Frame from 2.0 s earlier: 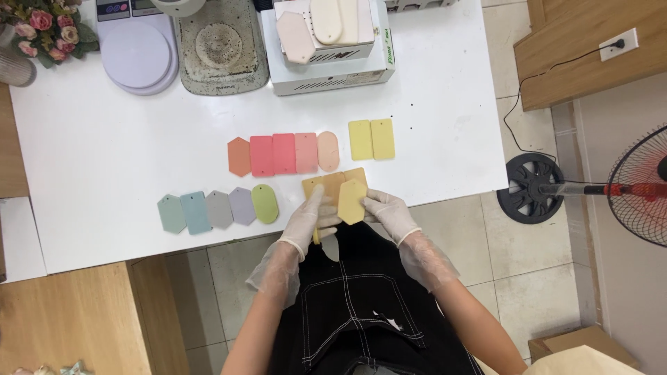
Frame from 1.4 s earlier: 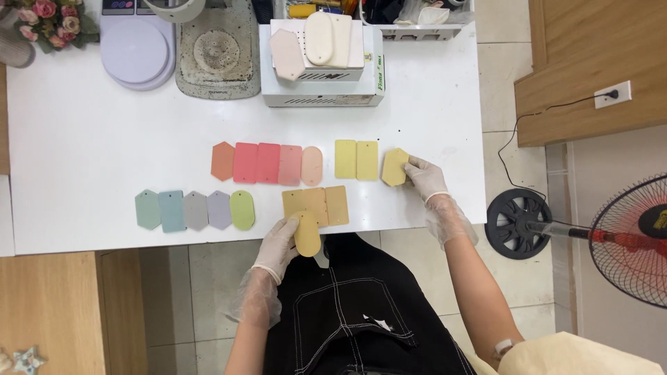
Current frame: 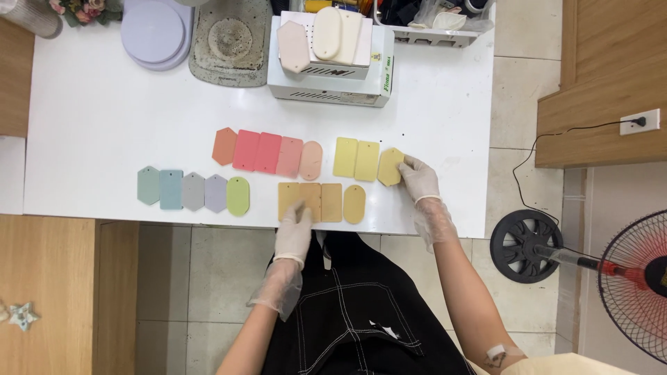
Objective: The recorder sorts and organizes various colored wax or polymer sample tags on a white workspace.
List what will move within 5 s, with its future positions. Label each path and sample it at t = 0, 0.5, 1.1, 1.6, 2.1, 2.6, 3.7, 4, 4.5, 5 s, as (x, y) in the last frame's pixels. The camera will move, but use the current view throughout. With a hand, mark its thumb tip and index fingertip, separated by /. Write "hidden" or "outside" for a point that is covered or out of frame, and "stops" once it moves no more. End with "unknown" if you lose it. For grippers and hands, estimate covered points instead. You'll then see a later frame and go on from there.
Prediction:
tan rectangular tag: (289, 198) (289, 198) (289, 198) (289, 198) (289, 198) (289, 198) (289, 198) (262, 195) hidden hidden
tan rectangular tag: (331, 202) (331, 202) (331, 202) (331, 202) (322, 208) (318, 211) hidden hidden hidden hidden
stack of tan and yellow tags: hidden hidden hidden hidden hidden hidden (312, 194) (306, 194) (296, 193) (311, 193)
left hand: (307, 210)/(301, 200) (273, 225)/(271, 218) (277, 217)/(275, 209) (276, 225)/(277, 218) (276, 225)/(277, 218) (278, 225)/(278, 218) (272, 226)/(273, 220) (267, 223)/(267, 217) (294, 202)/(297, 196) (298, 191)/(306, 192)
right hand: (400, 164)/(401, 158) (351, 192)/(357, 161) (313, 228)/(303, 175) (333, 232)/(321, 169) (335, 231)/(318, 172) (332, 228)/(316, 174) (283, 215)/(265, 171) (259, 219)/(258, 152) (289, 221)/(285, 163) (303, 196)/(324, 187)

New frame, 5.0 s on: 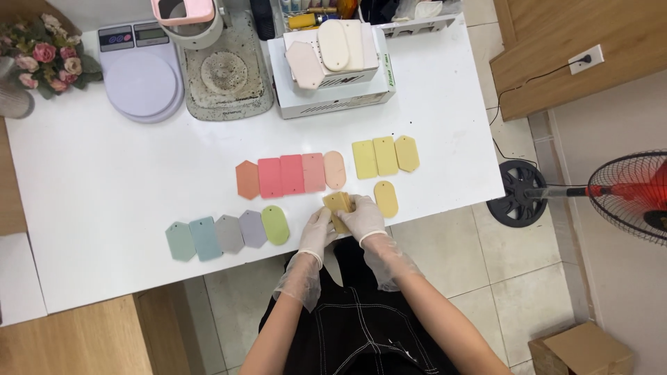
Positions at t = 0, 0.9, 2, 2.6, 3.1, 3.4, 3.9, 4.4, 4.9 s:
yellow hexagonal tag: (406, 154) (406, 154) (406, 154) (406, 154) (406, 154) (406, 154) (398, 163) (399, 163) (384, 174)
stack of tan and yellow tags: (339, 209) (357, 229) (472, 269) (465, 240) (333, 205) (336, 201) (342, 197) (341, 196) (352, 189)
left hand: (326, 210)/(329, 210) (353, 192)/(362, 186) (426, 245)/(356, 197) (463, 229)/(395, 152) (340, 191)/(331, 188) (345, 188)/(334, 183) (351, 185)/(340, 181) (349, 183)/(339, 180) (361, 177)/(350, 160)
right hand: (337, 214)/(351, 200) (362, 268)/(391, 184) (419, 182)/(420, 155) (414, 165)/(415, 149) (396, 177)/(419, 153) (397, 172)/(411, 162) (404, 172)/(392, 128) (407, 182)/(395, 134) (393, 189)/(394, 178)

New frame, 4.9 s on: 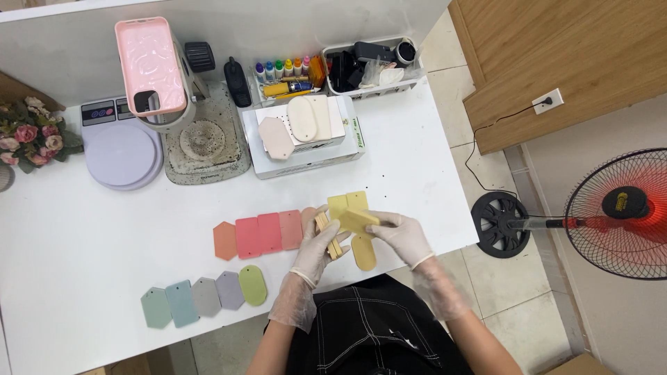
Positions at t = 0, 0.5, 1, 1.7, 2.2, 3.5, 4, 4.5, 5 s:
yellow hexagonal tag: (359, 220) (351, 229) (335, 256) (335, 267) (338, 257) hidden hidden hidden hidden
yellow oval tag: (364, 252) (364, 252) (364, 252) (360, 242) (367, 251) (348, 241) (347, 250) (353, 261) (341, 277)
stack of tan and yellow tags: (328, 235) (338, 239) (325, 261) (329, 271) (331, 263) (337, 249) (337, 257) (344, 264) (333, 282)
left hand: (336, 224)/(326, 206) (346, 227)/(334, 206) (331, 248)/(320, 227) (322, 253)/(320, 241) (329, 245)/(325, 234) (329, 228)/(331, 216) (330, 234)/(331, 220) (350, 250)/(343, 231) (336, 269)/(333, 256)
right hand: (368, 233)/(370, 221) (358, 256)/(356, 225) (383, 235)/(376, 225) (356, 257)/(371, 214) (369, 237)/(359, 232) (347, 248)/(343, 221) (352, 250)/(344, 226) (365, 294)/(345, 225) (364, 283)/(341, 219)

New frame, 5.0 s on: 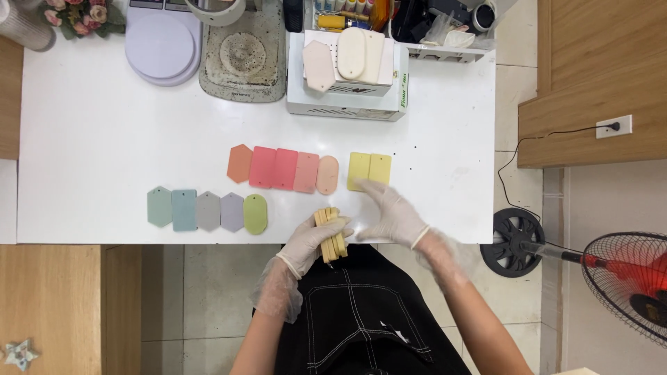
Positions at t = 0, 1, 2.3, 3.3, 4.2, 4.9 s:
pale yellow rectangular tag: (379, 170) (352, 232) (337, 228) hidden hidden hidden
pale yellow rectangular tag: (359, 170) (359, 170) (361, 177) (349, 223) (344, 230) hidden
stack of tan and yellow tags: (330, 234) (336, 238) (325, 231) (325, 230) (334, 237) (262, 213)
left hand: (337, 222)/(337, 211) (343, 222)/(358, 216) (334, 221)/(327, 201) (322, 216)/(341, 206) (337, 223)/(325, 202) (268, 195)/(248, 192)
right hand: (359, 246)/(357, 177) (361, 263)/(360, 180) (367, 199)/(358, 147) (342, 206)/(328, 191) (349, 200)/(341, 174) (256, 241)/(271, 175)

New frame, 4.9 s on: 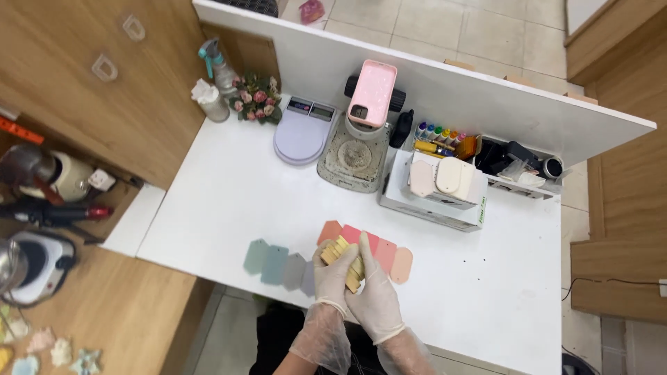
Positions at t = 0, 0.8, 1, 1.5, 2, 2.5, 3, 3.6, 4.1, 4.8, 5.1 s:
stack of tan and yellow tags: (344, 261) (264, 180) (270, 171) (279, 161) (280, 164) (253, 154) (208, 113) (216, 119) stops
left hand: (351, 248)/(330, 242) (295, 197)/(287, 187) (294, 192)/(288, 181) (305, 184)/(296, 174) (302, 183)/(291, 174) (259, 175)/(257, 185) (226, 154)/(229, 160) (235, 149)/(235, 158) (226, 144)/(227, 155) (231, 149)/(234, 163) (238, 176)/(243, 186)
right hand: (338, 283)/(366, 233) (266, 208)/(299, 189) (271, 198)/(302, 188) (280, 190)/(308, 173) (281, 196)/(312, 187) (260, 179)/(282, 175) (226, 147)/(232, 123) (231, 146)/(248, 121) (232, 130)/(252, 124) (240, 151)/(261, 129) (280, 192)/(296, 171)

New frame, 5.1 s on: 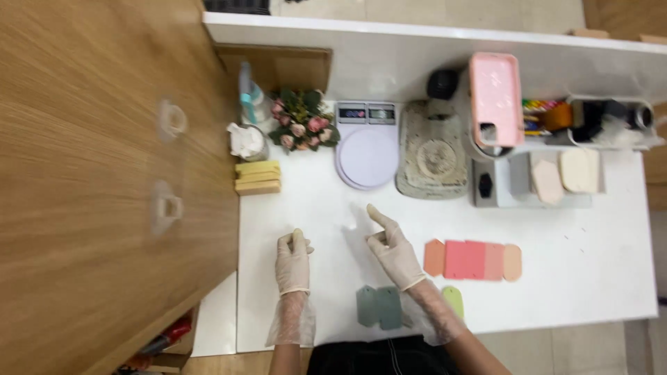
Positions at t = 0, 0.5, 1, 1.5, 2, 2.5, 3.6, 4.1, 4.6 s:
left hand: (299, 232)/(301, 237) (354, 276)/(349, 274) (362, 281)/(355, 279) (402, 277)/(393, 274) (428, 299)/(419, 298) (415, 318)/(407, 314) (362, 340)/(356, 333) (366, 334)/(358, 327) (377, 334)/(369, 328)
right hand: (367, 241)/(372, 209) (487, 307)/(487, 293) (512, 305)/(509, 291) (517, 265)/(510, 254) (508, 257)/(504, 235) (493, 280)/(499, 230) (508, 265)/(517, 230) (504, 268)/(505, 236) (513, 265)/(510, 241)

